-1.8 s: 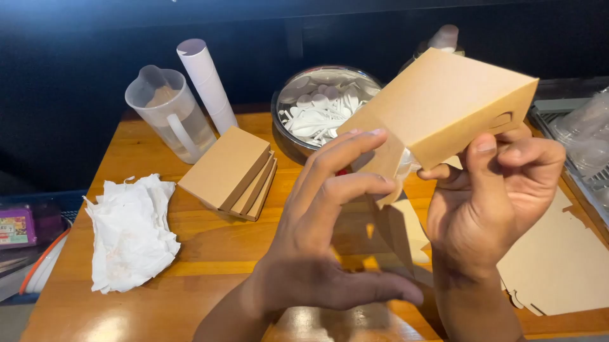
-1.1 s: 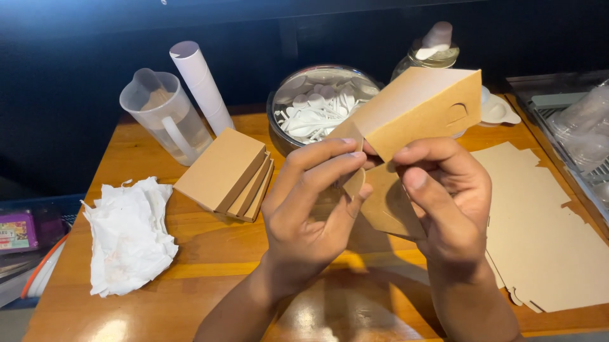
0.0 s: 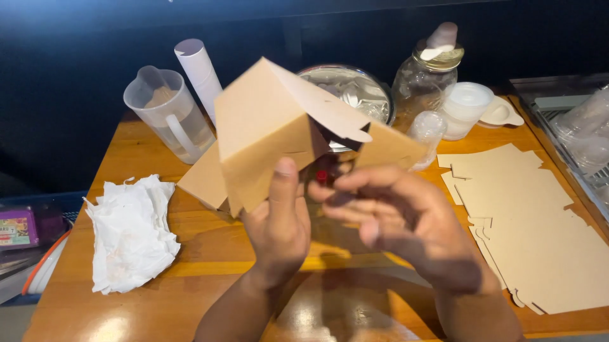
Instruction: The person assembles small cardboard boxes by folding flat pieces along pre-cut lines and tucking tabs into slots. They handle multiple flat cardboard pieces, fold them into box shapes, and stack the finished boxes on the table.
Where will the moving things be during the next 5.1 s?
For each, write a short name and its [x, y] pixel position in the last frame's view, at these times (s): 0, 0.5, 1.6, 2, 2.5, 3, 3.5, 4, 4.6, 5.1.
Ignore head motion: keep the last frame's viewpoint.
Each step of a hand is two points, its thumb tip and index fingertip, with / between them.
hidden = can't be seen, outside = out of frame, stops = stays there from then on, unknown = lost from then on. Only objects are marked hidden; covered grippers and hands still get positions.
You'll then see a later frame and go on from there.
small brown cardboard box: [290, 133] [337, 177] [325, 171] [343, 180] [327, 153] [321, 151] [328, 157] [331, 157] [341, 142] [359, 175]
left hand: [283, 162]/[278, 133] [350, 186]/[353, 176] [357, 191]/[359, 171] [352, 187]/[356, 155] [346, 179]/[353, 160] [342, 179]/[345, 161] [337, 169]/[330, 152] [352, 190]/[353, 159] [356, 191]/[356, 175] [368, 219]/[375, 211]
right hand: [357, 232]/[337, 188] [412, 231]/[404, 177] [375, 182]/[394, 172] [375, 177]/[394, 178] [377, 177]/[392, 185] [367, 169]/[385, 172] [367, 188]/[385, 176] [371, 175]/[387, 180] [361, 190]/[381, 186] [392, 200]/[399, 137]

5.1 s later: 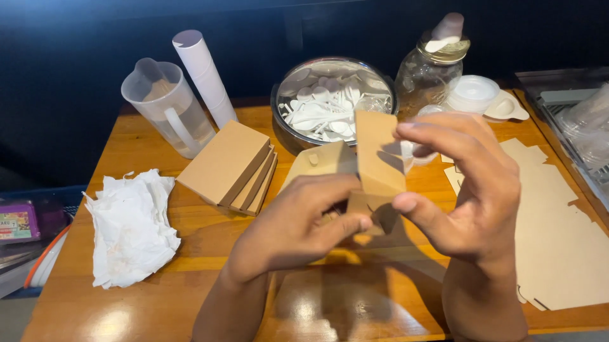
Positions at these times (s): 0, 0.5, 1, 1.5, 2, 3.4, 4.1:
small brown cardboard box: [362, 171] [377, 201] [390, 181] [349, 128] [362, 147] [366, 137] [360, 147]
left hand: [370, 217]/[378, 208] [378, 236]/[345, 232] [397, 222]/[374, 221] [369, 185]/[388, 174] [382, 178]/[385, 179] [376, 170]/[363, 188] [363, 162]/[342, 197]
right hand: [396, 197]/[404, 132] [425, 170]/[428, 180] [394, 161]/[423, 142] [386, 163]/[416, 136] [403, 158]/[447, 152] [394, 154]/[435, 152] [396, 150]/[435, 124]

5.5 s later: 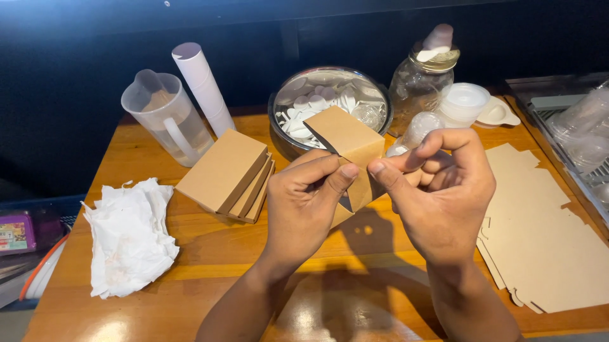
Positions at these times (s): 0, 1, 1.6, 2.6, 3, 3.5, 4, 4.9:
small brown cardboard box: [347, 157] [373, 143] [388, 158] [384, 161] [405, 169] [408, 162] [393, 158] [358, 283]
left hand: [354, 163]/[334, 200] [304, 167]/[314, 108] [327, 200]/[340, 116] [342, 186]/[327, 107] [381, 216]/[362, 118] [389, 229]/[366, 118] [367, 201]/[341, 110] outside/[301, 259]
right hand: [375, 163]/[420, 160] [454, 138]/[434, 63] [478, 113]/[422, 78] [421, 146]/[408, 94] [419, 154]/[415, 93] [415, 145]/[417, 94] [559, 176]/[491, 61] [390, 295]/[378, 263]

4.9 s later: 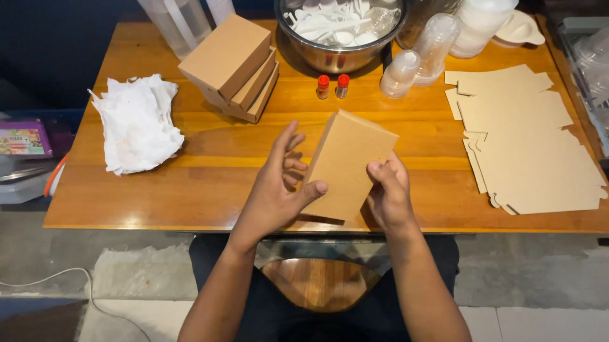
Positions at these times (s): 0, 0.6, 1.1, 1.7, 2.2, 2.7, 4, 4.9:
small brown cardboard box: [346, 167] [219, 157] [211, 147] stops
flat die-cut cardboard sheet: [528, 141] [528, 141] [528, 141] [528, 141] [528, 142] [516, 134] [364, 171] [342, 172]
left hand: [326, 182]/[294, 123] [211, 157]/[186, 148] [314, 163]/[314, 163] [361, 136]/[365, 137] [363, 134]/[368, 135] [363, 133]/[367, 134] [326, 106]/[340, 93] [321, 102]/[322, 92]
right hand: [372, 164]/[366, 142] [345, 218]/[344, 193] [459, 121]/[488, 107] [482, 115]/[496, 109] [468, 117]/[495, 109] [519, 103]/[526, 110] [343, 97]/[357, 93] [414, 81]/[404, 79]

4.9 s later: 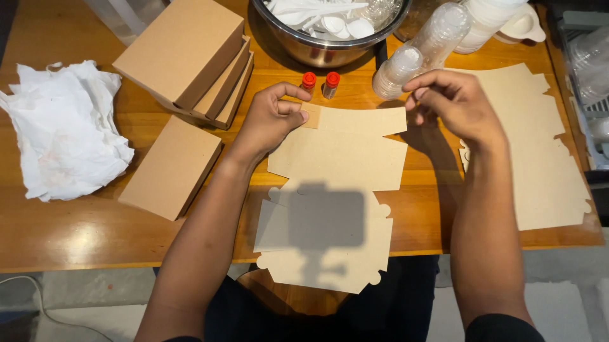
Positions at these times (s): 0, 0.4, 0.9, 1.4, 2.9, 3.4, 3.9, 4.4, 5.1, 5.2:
flat die-cut cardboard sheet: [331, 195] [336, 195] [341, 189] [341, 193] [338, 198] [341, 193] [342, 193] [341, 200] stops
left hand: [308, 114]/[309, 102] [302, 117]/[306, 99] [307, 117]/[309, 99] [310, 120]/[314, 103] [309, 137]/[317, 117] [311, 126]/[324, 103] [291, 127]/[316, 101] [299, 134]/[317, 135] [336, 174]/[324, 141] [339, 176]/[324, 139]
right hand: [417, 95]/[405, 91] [399, 119]/[384, 93] [401, 113]/[382, 94] [376, 118]/[371, 106] [368, 123]/[366, 98] [358, 138]/[362, 91] [371, 124]/[372, 109] [362, 129]/[353, 131] [340, 166]/[331, 133] [351, 166]/[342, 136]

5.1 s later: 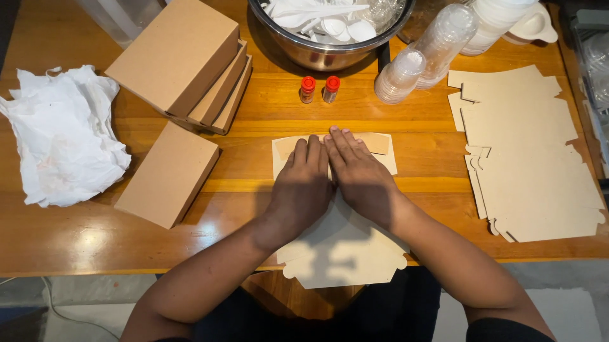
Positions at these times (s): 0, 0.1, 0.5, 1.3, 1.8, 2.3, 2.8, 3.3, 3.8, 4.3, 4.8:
flat die-cut cardboard sheet: [341, 207] [340, 207] [343, 206] [360, 184] [373, 191] [369, 197] [371, 194] stops
left hand: [334, 180]/[321, 147] [336, 182]/[321, 145] [331, 154]/[328, 134] [320, 130]/[328, 124] [317, 140]/[320, 135] [319, 155]/[323, 147] [323, 164]/[319, 155] [328, 167]/[330, 155] [322, 176]/[331, 157] [318, 221]/[334, 160] [319, 223]/[330, 161]
right hand: [338, 171]/[328, 137] [350, 171]/[340, 140] [372, 142]/[376, 115] [349, 137]/[344, 106] [355, 149]/[346, 149] [339, 171]/[330, 150] [369, 173]/[364, 155] [319, 254]/[320, 209] [327, 217]/[322, 209] [328, 203]/[342, 192] [319, 234]/[326, 227]

